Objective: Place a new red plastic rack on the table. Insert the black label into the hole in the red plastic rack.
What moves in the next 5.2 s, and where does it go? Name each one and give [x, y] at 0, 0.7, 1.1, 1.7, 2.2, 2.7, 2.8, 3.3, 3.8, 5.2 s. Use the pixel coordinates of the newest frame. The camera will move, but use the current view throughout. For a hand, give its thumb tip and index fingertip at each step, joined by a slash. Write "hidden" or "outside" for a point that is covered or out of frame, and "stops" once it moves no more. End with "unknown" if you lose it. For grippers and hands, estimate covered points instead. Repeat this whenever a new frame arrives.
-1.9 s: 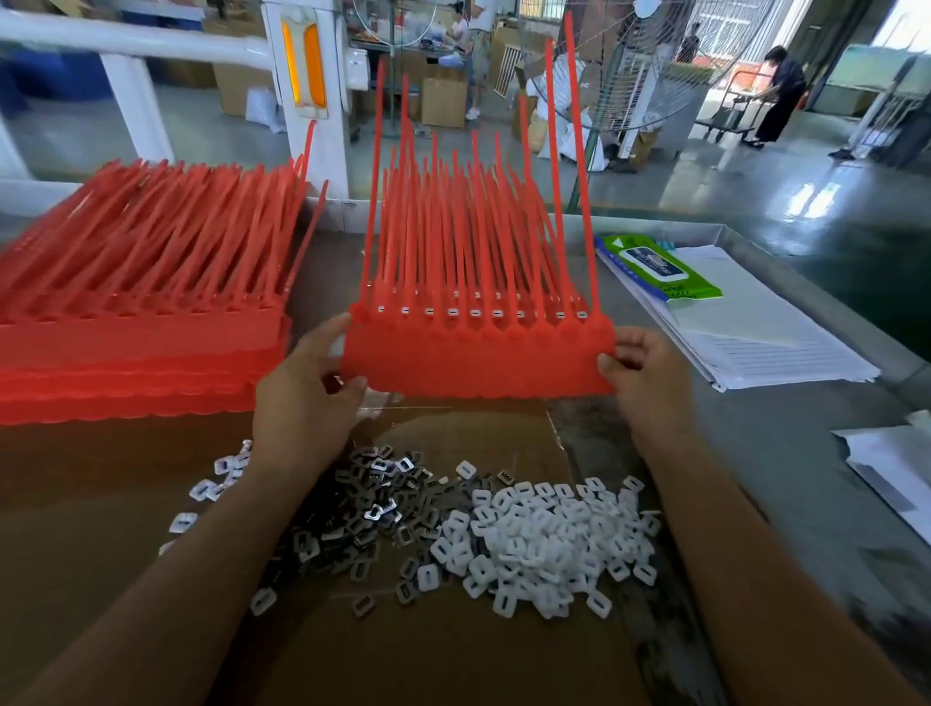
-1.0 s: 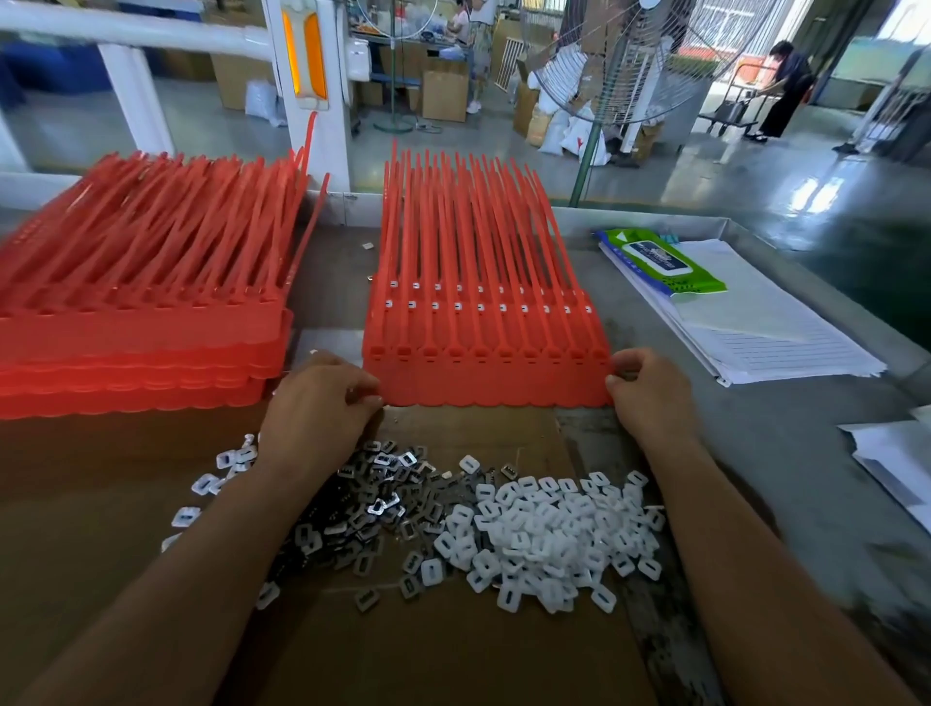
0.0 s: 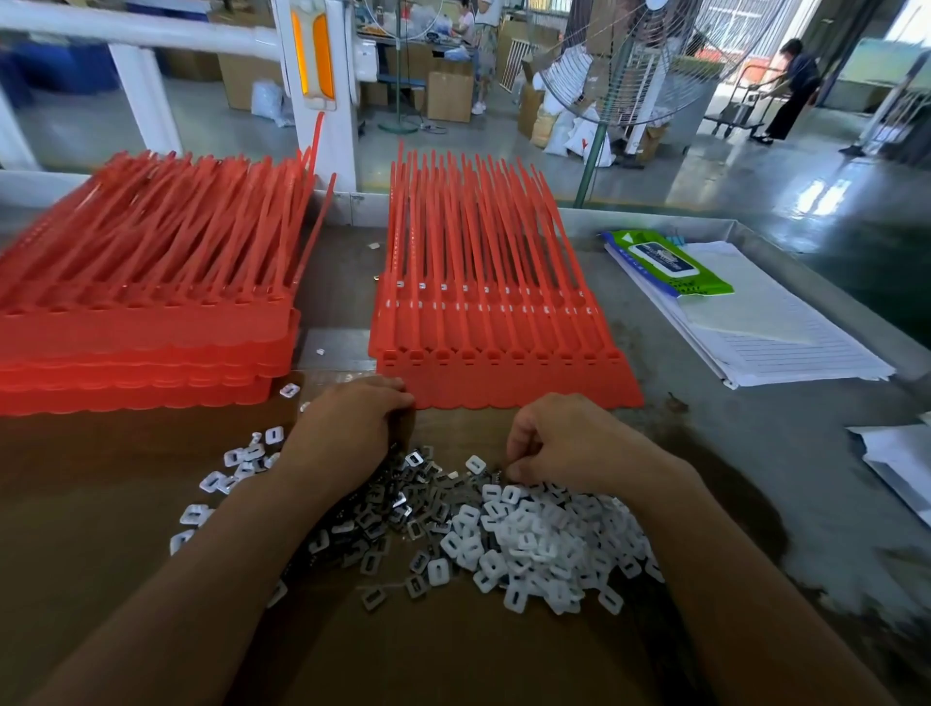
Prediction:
small black label insert: [511, 472] [515, 428] [500, 392] [389, 363] stops
small black label insert: hidden hidden hidden hidden hidden hidden hidden [491, 473] [485, 458] [415, 362]
left hand: [379, 404]/[417, 375] [379, 401]/[415, 378] [387, 402]/[419, 383] [396, 406]/[408, 410] [397, 407]/[415, 404] [396, 409]/[426, 399] [395, 412]/[425, 397] [393, 408]/[424, 382] [393, 406]/[425, 382] [402, 412]/[425, 398]
right hand: [497, 468]/[499, 467] [504, 436]/[507, 425] [494, 393]/[486, 387] [394, 356]/[382, 363] [398, 354]/[390, 354] [409, 351]/[406, 354] [421, 381]/[424, 385] [488, 482]/[482, 473] [481, 457]/[475, 454] [426, 363]/[424, 375]

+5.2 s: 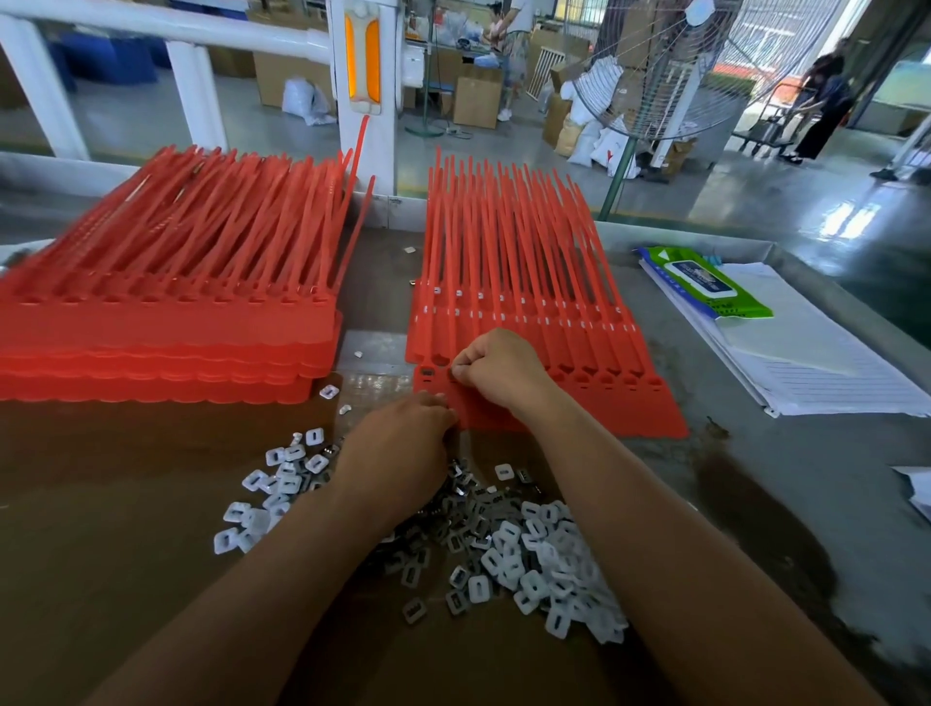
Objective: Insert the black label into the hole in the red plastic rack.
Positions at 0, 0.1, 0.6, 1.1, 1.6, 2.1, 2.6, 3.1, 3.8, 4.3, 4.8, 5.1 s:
small black label insert: hidden hidden hidden hidden [477, 510] [507, 480] [517, 466] [507, 473] [522, 428] [482, 369] stops
left hand: [442, 421]/[464, 408] [442, 422]/[463, 408] [442, 423]/[463, 407] [441, 423]/[459, 410] [433, 422]/[460, 390] [433, 423]/[460, 389] [433, 422]/[460, 390] [433, 420]/[462, 388] [433, 422]/[462, 391] [436, 423]/[457, 409] [437, 423]/[461, 401] [437, 422]/[464, 399]
right hand: [463, 371]/[459, 383] [461, 372]/[457, 382] [449, 367]/[446, 368] [466, 409]/[462, 402] [466, 520]/[463, 502] [504, 459]/[507, 469] [506, 480]/[493, 468] [504, 472]/[491, 473] [519, 431]/[516, 425] [486, 364]/[476, 361] [485, 370]/[467, 370] [483, 372]/[471, 368]

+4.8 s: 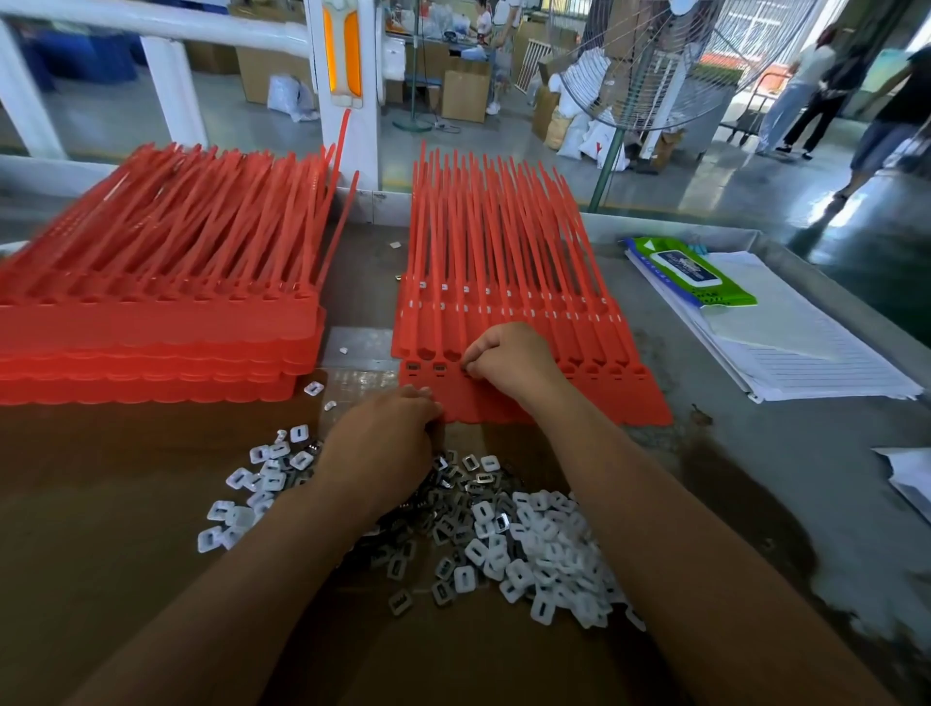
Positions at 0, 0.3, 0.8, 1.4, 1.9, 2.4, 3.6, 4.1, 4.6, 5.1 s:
small black label insert: hidden hidden hidden [463, 485] [473, 463] [481, 450] [495, 356] [490, 364] stops
right hand: [471, 363]/[453, 363] [469, 365]/[457, 361] [468, 374]/[465, 372] [457, 491]/[448, 477] [469, 459]/[468, 456] [479, 453]/[459, 453] [499, 354]/[491, 351] [495, 361]/[485, 361] [493, 362]/[483, 363] [521, 374]/[488, 355]

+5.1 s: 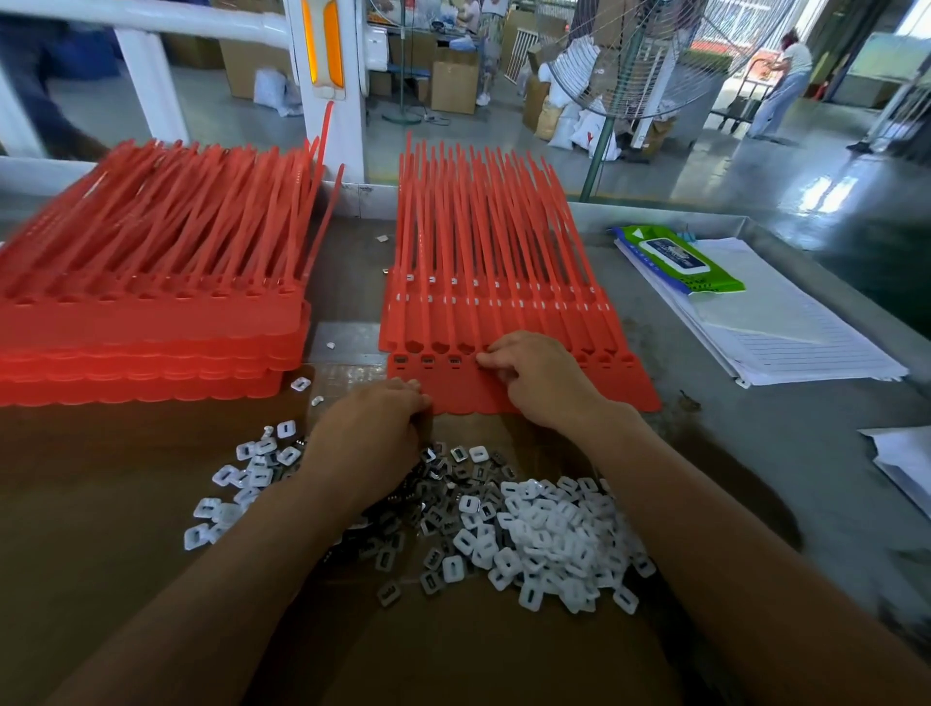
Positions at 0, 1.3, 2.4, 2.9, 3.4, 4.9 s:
small black label insert: hidden [495, 454] [504, 355] stops
right hand: [508, 366]/[475, 347] [487, 444]/[482, 448] [510, 353]/[495, 357] [509, 353]/[497, 352] [506, 357]/[498, 349] [490, 439]/[502, 448]

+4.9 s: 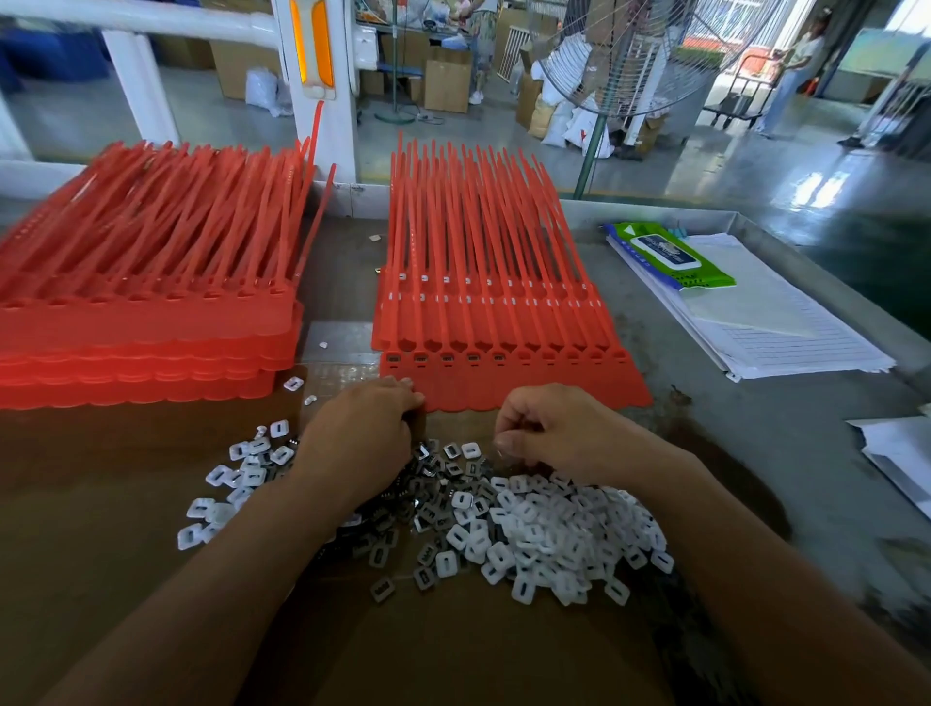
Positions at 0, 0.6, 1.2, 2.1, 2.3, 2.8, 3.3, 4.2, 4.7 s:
small black label insert: [498, 444] [523, 394] [525, 350] [523, 355] stops
small black label insert: hidden hidden hidden hidden hidden [498, 459] [495, 462] [544, 353] [544, 356]
right hand: [484, 435]/[495, 444] [514, 380]/[518, 396] [526, 337]/[516, 346] [519, 348]/[521, 342] [519, 347]/[520, 341] [488, 459]/[485, 449] [487, 459]/[482, 452] [545, 344]/[538, 358] [542, 352]/[540, 355]

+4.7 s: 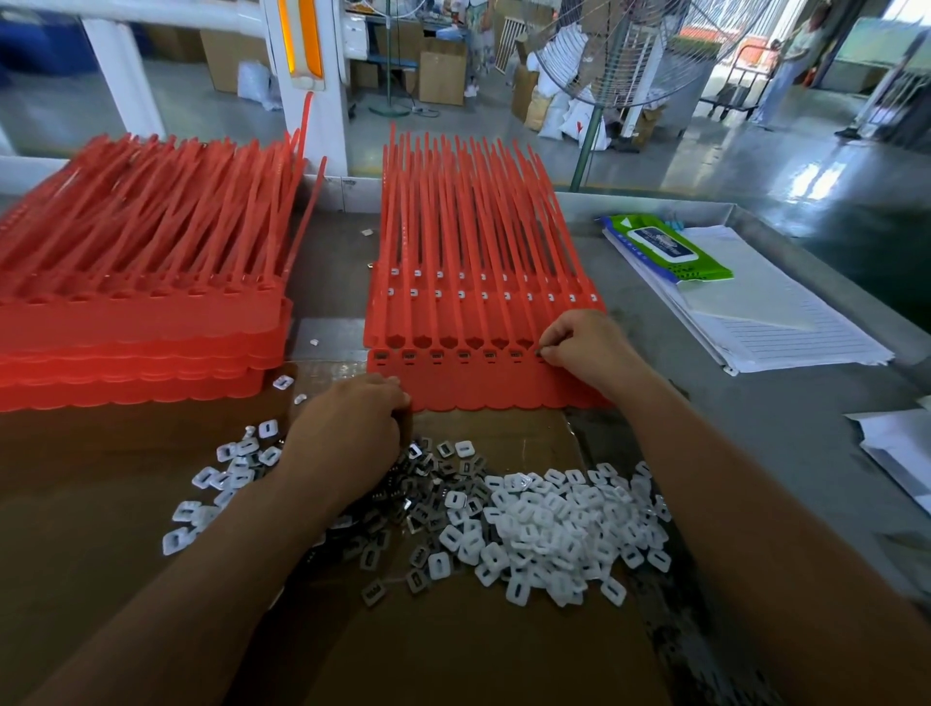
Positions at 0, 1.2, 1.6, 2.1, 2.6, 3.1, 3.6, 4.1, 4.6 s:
small black label insert: hidden [446, 459] [445, 459] [484, 429] [560, 373] [564, 350] stops
right hand: [538, 347]/[536, 351] [441, 460]/[429, 450] [439, 455]/[443, 453] [476, 427]/[476, 430] [555, 380]/[551, 369] [562, 349]/[554, 348] [562, 353]/[555, 339] [555, 344]/[557, 335] [455, 434]/[449, 431]

